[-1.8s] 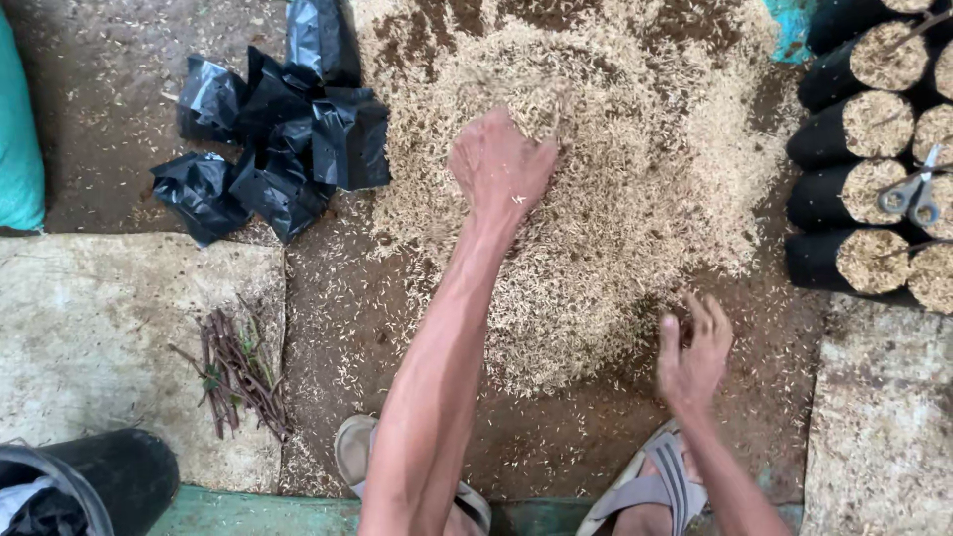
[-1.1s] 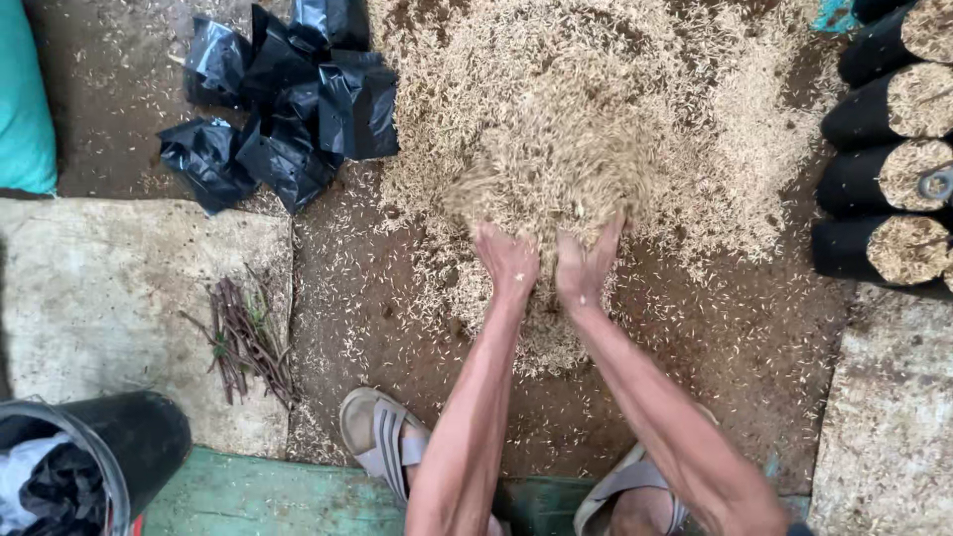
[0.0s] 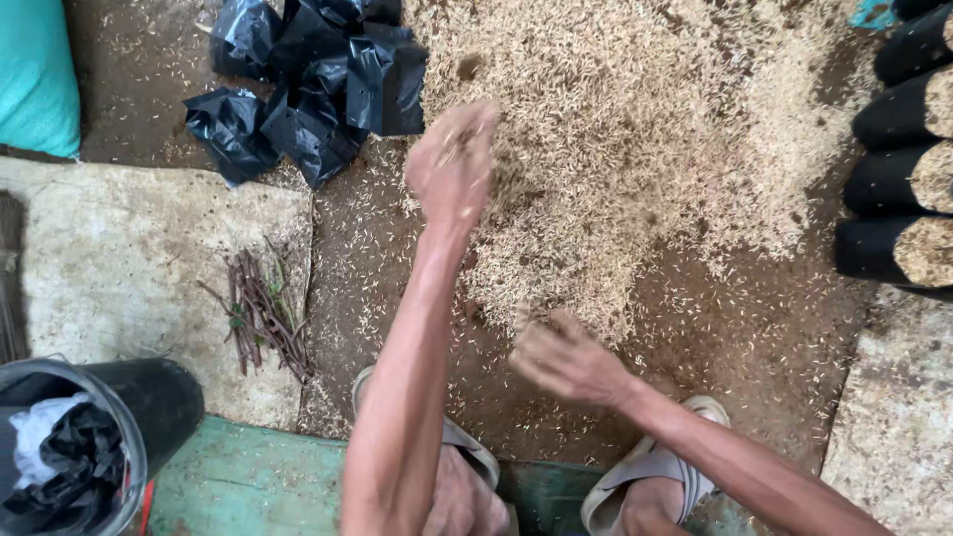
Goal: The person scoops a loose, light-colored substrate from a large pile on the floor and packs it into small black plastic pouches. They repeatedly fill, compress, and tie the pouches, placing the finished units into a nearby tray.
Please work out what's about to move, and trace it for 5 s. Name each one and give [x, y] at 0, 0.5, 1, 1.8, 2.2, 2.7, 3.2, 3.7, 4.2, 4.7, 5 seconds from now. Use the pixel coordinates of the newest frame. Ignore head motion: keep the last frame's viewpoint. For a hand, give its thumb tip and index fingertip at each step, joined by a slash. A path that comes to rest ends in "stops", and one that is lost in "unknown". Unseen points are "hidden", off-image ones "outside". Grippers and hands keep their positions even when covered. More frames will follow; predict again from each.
small black plastic pouch: [386, 83] [386, 83] [386, 83] [386, 83] [386, 83] [386, 83] [386, 83] [386, 83] [386, 83] [386, 83] [376, 65]
left hand: [491, 120]/[482, 108] [438, 273]/[389, 273] [469, 84]/[413, 95] [585, 411]/[605, 401] [690, 295]/[716, 254] [446, 205]/[433, 181] [530, 165]/[500, 128] [409, 122]/[389, 124] [325, 403]/[274, 414] [315, 285]/[289, 293] [340, 193]/[337, 190]
right hand: [535, 352]/[517, 344] [545, 201]/[514, 193] [561, 368]/[533, 356] [684, 214]/[673, 200] [737, 284]/[755, 265] [597, 225]/[658, 178] [652, 133]/[672, 94] [684, 69]/[680, 56] [534, 253]/[545, 259] [391, 132]/[394, 104] [391, 99]/[392, 98]

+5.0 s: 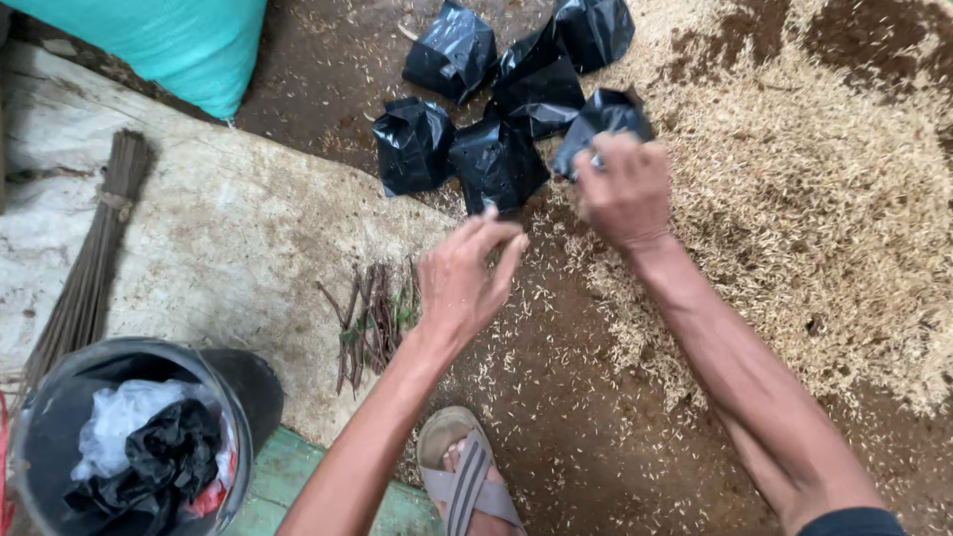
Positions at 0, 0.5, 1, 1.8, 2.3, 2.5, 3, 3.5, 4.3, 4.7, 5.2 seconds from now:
small black plastic pouch: [602, 128] [587, 285] [587, 294] [575, 302] [573, 289] [578, 288] [572, 305] [569, 286] [578, 264] [589, 280] [589, 280]
left hand: [521, 243]/[513, 236] [564, 247]/[556, 230] [556, 267]/[554, 273] [543, 268]/[548, 287] [535, 279]/[536, 253] [541, 268]/[543, 266] [547, 261]/[544, 267] [546, 266]/[541, 273] [470, 300]/[456, 283] [405, 346]/[366, 317] [407, 345]/[361, 309]
right hand: [579, 156]/[586, 157] [636, 253]/[645, 230] [733, 263]/[745, 245] [703, 269]/[671, 262] [679, 264]/[679, 243] [700, 244]/[698, 237] [643, 256]/[631, 245] [582, 302]/[575, 280] [598, 282]/[595, 275] [445, 326]/[452, 327] [426, 326]/[433, 327]

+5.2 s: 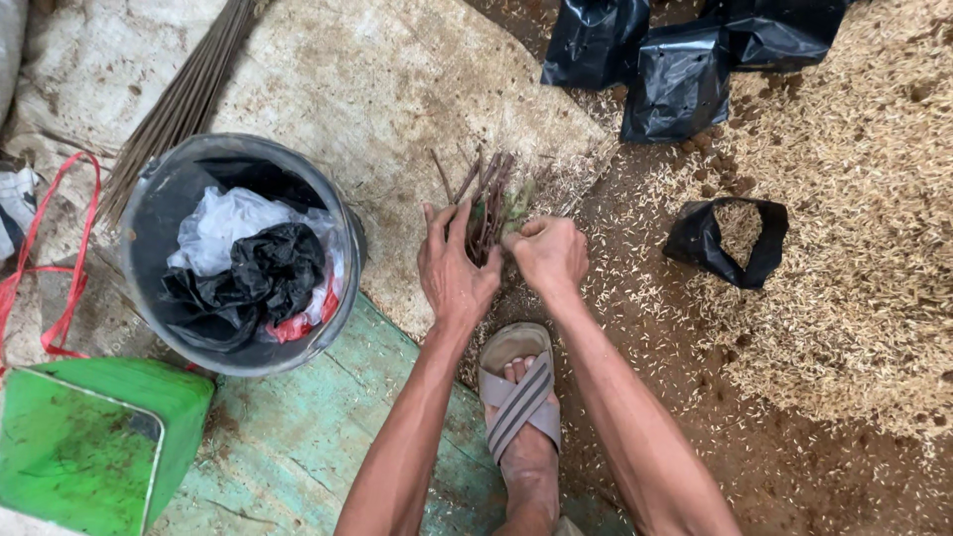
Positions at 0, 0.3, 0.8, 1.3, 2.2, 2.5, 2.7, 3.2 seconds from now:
thin greenish plant cutting: [514, 244] [533, 247] [835, 242] [785, 234] [792, 236] [784, 232] [781, 225] [785, 220]
left hand: [494, 253]/[462, 201] [492, 251]/[460, 202] [540, 236]/[531, 198] [770, 244]/[799, 215] [755, 229]/[766, 223] [751, 225]/[762, 221] [741, 220]/[750, 221] [756, 225]/[765, 219]
right hand: [513, 241]/[520, 244] [553, 237]/[556, 237] [793, 238]/[800, 230] [752, 231]/[750, 234] [781, 267]/[799, 259] [737, 285]/[786, 264] [832, 258]/[840, 260] outside

